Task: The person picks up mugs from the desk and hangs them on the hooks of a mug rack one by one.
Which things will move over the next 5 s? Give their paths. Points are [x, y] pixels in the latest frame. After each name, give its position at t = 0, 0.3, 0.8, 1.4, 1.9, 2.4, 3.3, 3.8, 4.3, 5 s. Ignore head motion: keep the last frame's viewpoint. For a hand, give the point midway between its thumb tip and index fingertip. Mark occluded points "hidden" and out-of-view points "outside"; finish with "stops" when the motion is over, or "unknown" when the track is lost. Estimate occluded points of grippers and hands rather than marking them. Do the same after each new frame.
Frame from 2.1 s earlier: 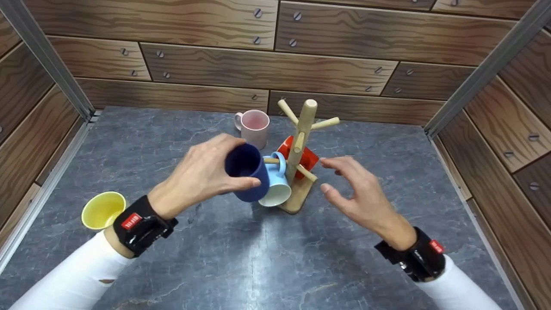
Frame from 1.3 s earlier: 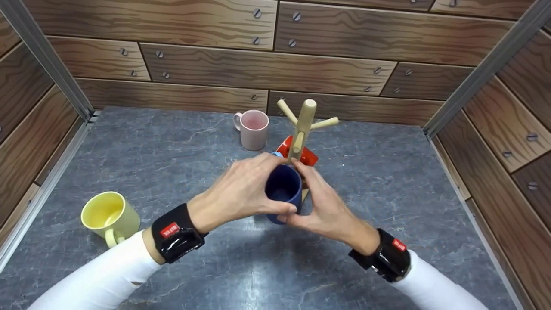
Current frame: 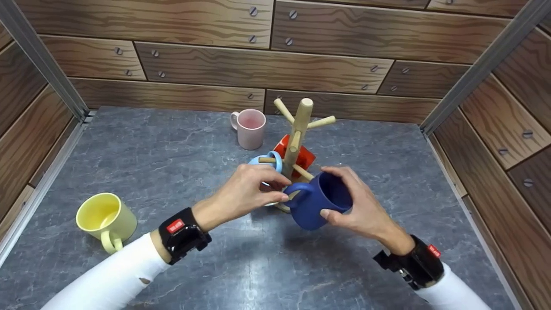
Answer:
dark blue mug: [319, 201] [326, 202] [328, 197] [321, 190] [313, 188] [310, 188] stops
left hand: [297, 195] [308, 194] [317, 189] [313, 184] [309, 183] [306, 181] [305, 177] [294, 169] [266, 163] [223, 154]
right hand: [329, 194] [336, 193] [339, 187] [332, 181] [327, 179] [325, 179] [323, 178] [336, 168] [344, 165] [348, 165]

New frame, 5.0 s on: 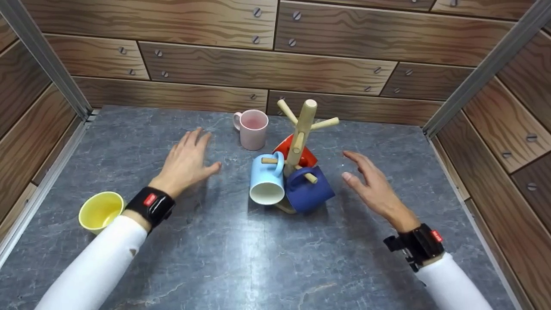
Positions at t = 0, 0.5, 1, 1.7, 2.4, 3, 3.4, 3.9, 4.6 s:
pink mug: [253, 129] [253, 129] [253, 129] [258, 127] [254, 136] [247, 134] [241, 128] [241, 144] [257, 169]
left hand: [225, 154] [241, 135] [260, 127] [268, 125] [263, 137] [258, 134] [253, 124] [257, 141] [272, 167]
right hand: [350, 166] [351, 170] [349, 172] [349, 173] [349, 173] [355, 169] [354, 168] [349, 170] [314, 193]

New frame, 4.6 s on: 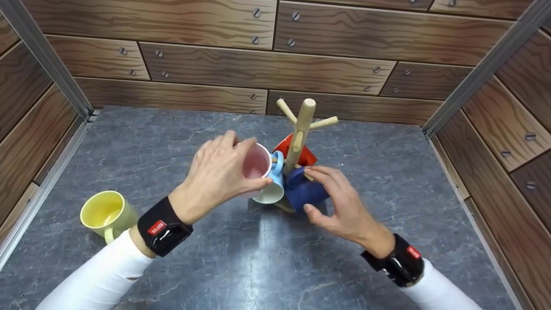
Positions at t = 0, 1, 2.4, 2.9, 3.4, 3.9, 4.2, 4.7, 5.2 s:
pink mug: [256, 167] [285, 184] [298, 189] [300, 188] [300, 182] [304, 174] [305, 173] [304, 168] [300, 166]
left hand: [272, 166] [300, 184] [276, 188] [274, 181] [279, 170] [285, 160] [287, 157] [288, 149] [289, 143]
right hand: [313, 192] [288, 187] [311, 186] [316, 187] [321, 184] [327, 176] [327, 174] [326, 171] [323, 169]

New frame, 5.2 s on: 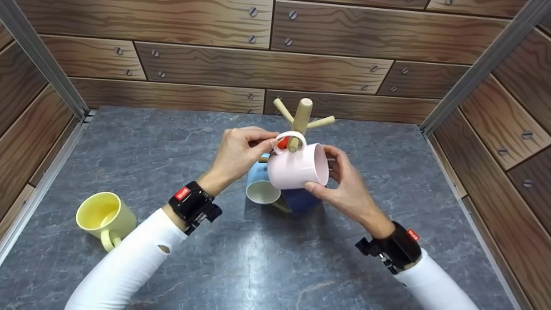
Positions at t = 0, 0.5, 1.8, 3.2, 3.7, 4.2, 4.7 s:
dark blue mug: [301, 199] [301, 199] [301, 199] [301, 199] [301, 199] [302, 193] [285, 195]
pink mug: [297, 166] [293, 166] [296, 169] [296, 169] [296, 169] [294, 167] [279, 163]
wooden mug rack: [297, 140] [297, 140] [297, 140] [297, 128] [298, 127] [298, 126] [291, 134]
left hand: [286, 143] [288, 140] [296, 144] [306, 155] [306, 154] [300, 150] [283, 143]
right hand: [321, 169] [317, 168] [350, 125] [310, 108] [310, 108] [310, 107] [304, 105]

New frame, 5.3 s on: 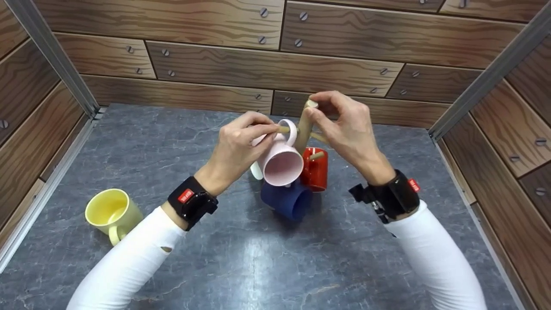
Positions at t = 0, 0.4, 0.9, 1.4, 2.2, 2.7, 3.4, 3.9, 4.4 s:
dark blue mug: [287, 200] [282, 197] [277, 193] [272, 188] stops
pink mug: [280, 160] [276, 155] [273, 148] [272, 143] stops
yellow mug: [114, 214] [114, 214] [114, 214] [114, 214] [114, 214] [114, 214] [114, 214] [125, 217] [139, 207]
left hand: [286, 136] [284, 129] [285, 121] [287, 116] [266, 122] [216, 145] [155, 183] [145, 206] [155, 196]
right hand: [317, 111] [317, 111] [318, 112] [318, 112] [331, 106] [351, 107] [355, 110] stops

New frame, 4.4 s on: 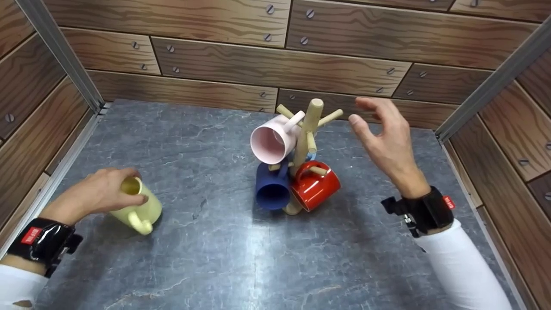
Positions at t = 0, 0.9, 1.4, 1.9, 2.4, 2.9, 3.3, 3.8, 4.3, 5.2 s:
yellow mug: [137, 206] [202, 195] [233, 198] [260, 206] [285, 204] [294, 204] [295, 205] [310, 201] [314, 199] [326, 180]
left hand: [158, 192] [215, 171] [241, 176] [271, 193] [295, 194] [304, 200] [311, 198] [286, 205] [284, 199] [308, 160]
right hand: [360, 114] [357, 128] [347, 150] [336, 164] [308, 190] [298, 197] [300, 199] [315, 194] [323, 194] [343, 177]

